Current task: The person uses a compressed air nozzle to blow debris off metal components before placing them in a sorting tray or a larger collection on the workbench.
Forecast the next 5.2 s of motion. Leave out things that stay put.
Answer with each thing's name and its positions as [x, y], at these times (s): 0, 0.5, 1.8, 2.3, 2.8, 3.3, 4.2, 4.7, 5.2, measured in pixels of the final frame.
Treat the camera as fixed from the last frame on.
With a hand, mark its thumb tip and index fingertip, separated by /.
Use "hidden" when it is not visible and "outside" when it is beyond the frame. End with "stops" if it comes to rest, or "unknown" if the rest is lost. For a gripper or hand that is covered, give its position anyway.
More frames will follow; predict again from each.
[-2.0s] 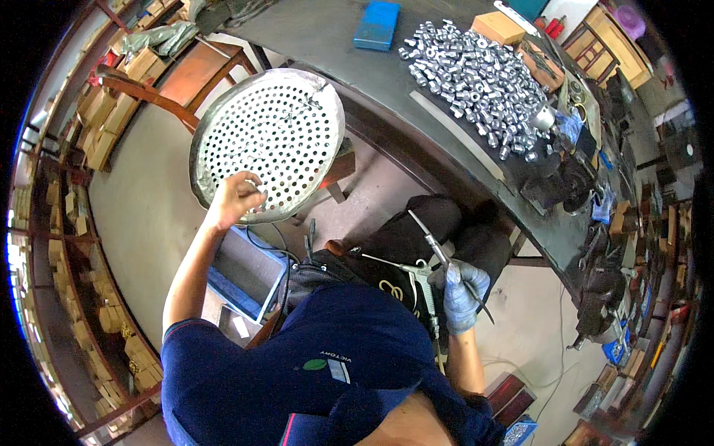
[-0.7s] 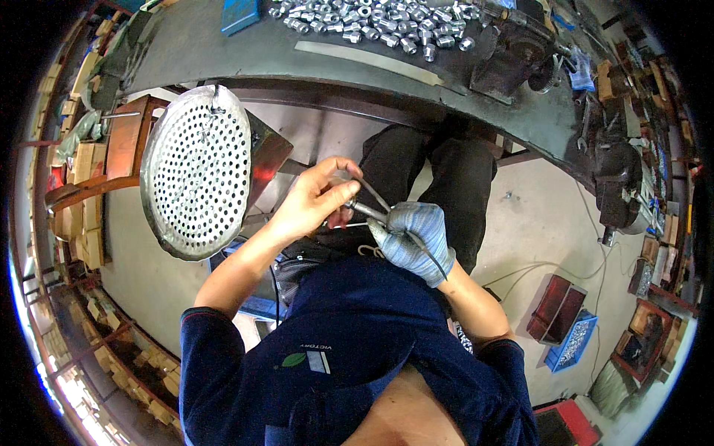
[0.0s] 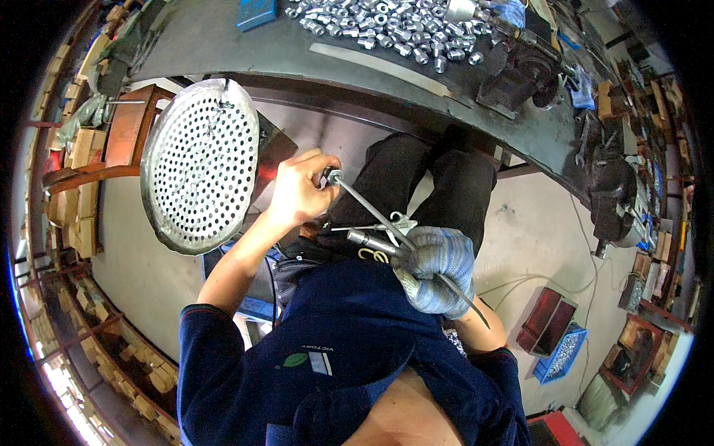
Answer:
small metal elbow fitting: [331, 176] [355, 181] outside hidden hidden hidden hidden hidden hidden
thick cylindrical steel rod: [376, 244] [361, 212] [554, 118] [557, 119] [561, 118] [574, 123] stops
thin round metal file: [411, 244] [400, 228] [566, 124] [569, 127] [572, 125] [580, 110] stops
left hand: [330, 184]/[336, 168] [352, 189]/[355, 170] outside outside outside [514, 13]/[541, 24] outside outside [150, 166]/[148, 151]
right hand: [388, 270]/[418, 273] [364, 235]/[389, 243] [552, 144]/[560, 136] [561, 158]/[565, 139] [555, 146]/[567, 135] [511, 161]/[524, 156] [466, 164]/[478, 164] [463, 160]/[472, 162] [454, 157]/[463, 160]

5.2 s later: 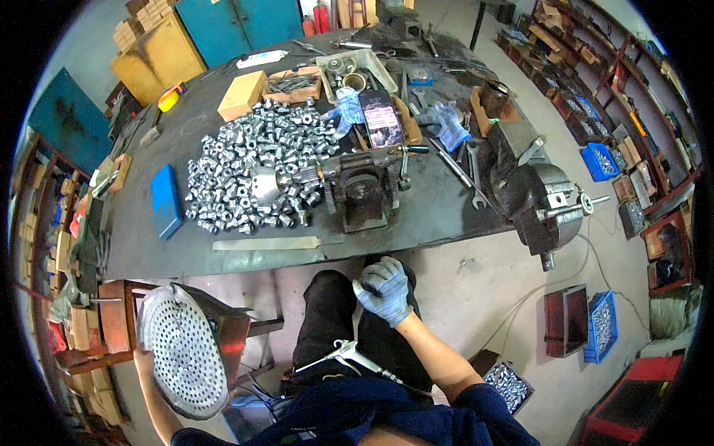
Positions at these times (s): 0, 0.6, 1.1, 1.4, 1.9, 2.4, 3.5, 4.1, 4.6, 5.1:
round perforated metal tray: [183, 351] [189, 348] [191, 345] [192, 349] [197, 343] [194, 343] [150, 444] [176, 426] [180, 421] [156, 441]
left hand: [146, 356]/[140, 343] [173, 357]/[169, 345] [185, 379]/[182, 377] [180, 392]/[174, 382] [175, 400]/[177, 401] [179, 397]/[181, 394] outside [146, 422]/[139, 417] [140, 422]/[133, 416] outside/[112, 439]
right hand: [354, 285]/[364, 283] [359, 282]/[365, 282] [356, 280]/[364, 277] [369, 267]/[372, 266] [363, 304]/[362, 298] [366, 345]/[366, 335] [363, 336]/[363, 329] [366, 337]/[367, 330] [370, 333]/[369, 327] [361, 342]/[360, 333]

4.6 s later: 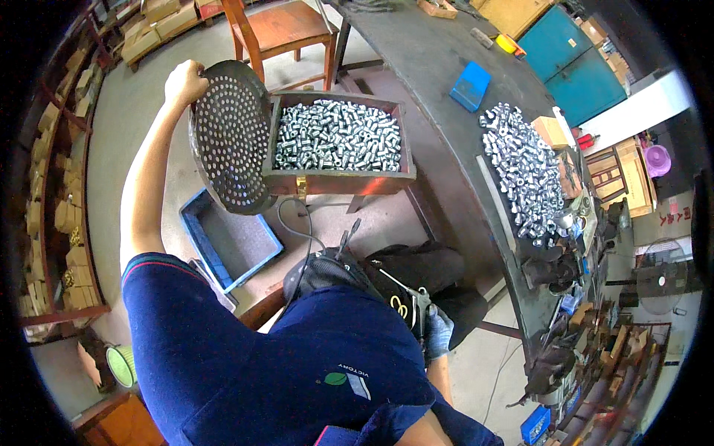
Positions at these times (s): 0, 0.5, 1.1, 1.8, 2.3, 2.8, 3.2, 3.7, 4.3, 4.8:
round perforated metal tray: [232, 136] [195, 107] [342, 114] [345, 149] stops
silver compressed air gun: [422, 300] [425, 301] [420, 304] [467, 287] [425, 254] [437, 312] stops
left hand: [201, 78]/[203, 67] [157, 56]/[160, 37] [239, 78]/[233, 67] [267, 114]/[264, 113] [282, 109]/[280, 98] [330, 126]/[331, 120] [328, 123]/[327, 123] [323, 116]/[324, 113] [217, 123]/[216, 122] [229, 129]/[229, 126]
right hand: [430, 310]/[429, 306] [427, 308]/[428, 302] [424, 313]/[416, 310] [451, 301]/[446, 290] [404, 270]/[413, 272] [417, 320]/[428, 307] [417, 316]/[425, 304] stops

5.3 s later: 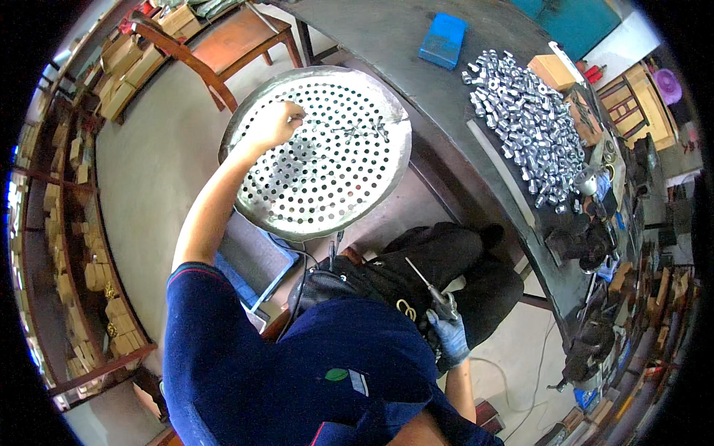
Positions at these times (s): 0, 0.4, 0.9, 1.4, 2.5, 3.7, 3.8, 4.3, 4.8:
silver compressed air gun: [443, 304] [441, 307] [440, 306] [441, 307] [445, 305] [396, 270] [397, 262] [425, 170] [436, 206]
left hand: [294, 121]/[298, 115] [308, 122]/[310, 121] [301, 118]/[305, 113] [314, 121]/[304, 119] [262, 150]/[254, 140] [228, 144]/[222, 139] stops
right hand: [428, 314]/[432, 302] [425, 318]/[430, 309] [426, 318]/[430, 308] [427, 318]/[432, 306] [428, 317]/[434, 302] [367, 285]/[391, 286] [367, 276]/[389, 279] [398, 185]/[423, 197] [417, 221]/[433, 230]

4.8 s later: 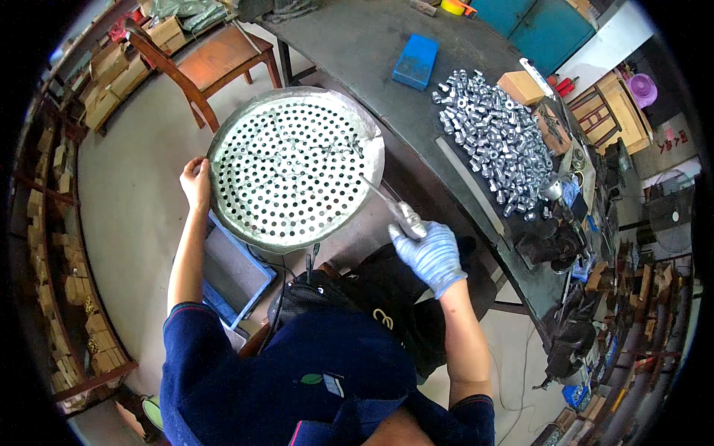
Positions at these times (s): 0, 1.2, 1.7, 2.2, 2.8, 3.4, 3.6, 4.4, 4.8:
silver compressed air gun: [408, 219] [412, 292] [412, 292] [412, 292] [448, 289] [446, 289] [485, 295] [514, 258] [493, 227]
left hand: [206, 159]/[204, 157] [342, 250]/[345, 247] [304, 269]/[300, 268] [314, 269]/[309, 267] [402, 226]/[410, 213] [359, 249]/[368, 235] [360, 255]/[368, 241] [488, 186]/[496, 167] [459, 126]/[453, 110]
right hand: [389, 231]/[405, 239] [441, 344]/[434, 349] [400, 333]/[393, 329] [411, 342]/[405, 337] [443, 311]/[457, 305] [454, 304]/[445, 303] [487, 316]/[479, 306] [512, 254]/[514, 270] [492, 219]/[495, 233]

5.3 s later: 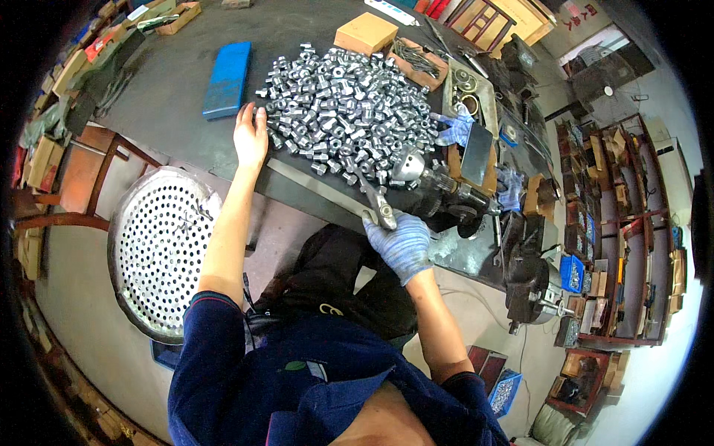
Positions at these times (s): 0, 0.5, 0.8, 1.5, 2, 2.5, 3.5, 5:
silver compressed air gun: [380, 206] [466, 113] [418, 106] [434, 123] [475, 144] [358, 92] [390, 60] [454, 124]
left hand: [262, 109]/[252, 104] [283, 109]/[270, 102] [283, 109]/[267, 101] [322, 145]/[315, 126] [348, 167]/[345, 146] [289, 122]/[276, 111] [283, 105]/[272, 98] [332, 164]/[330, 153]
right hand: [369, 219]/[382, 216] [454, 127]/[459, 123] [429, 127]/[425, 118] [435, 141]/[439, 138] [466, 166]/[462, 153] [365, 114]/[378, 103] [395, 77]/[403, 70] [451, 140]/[450, 138]

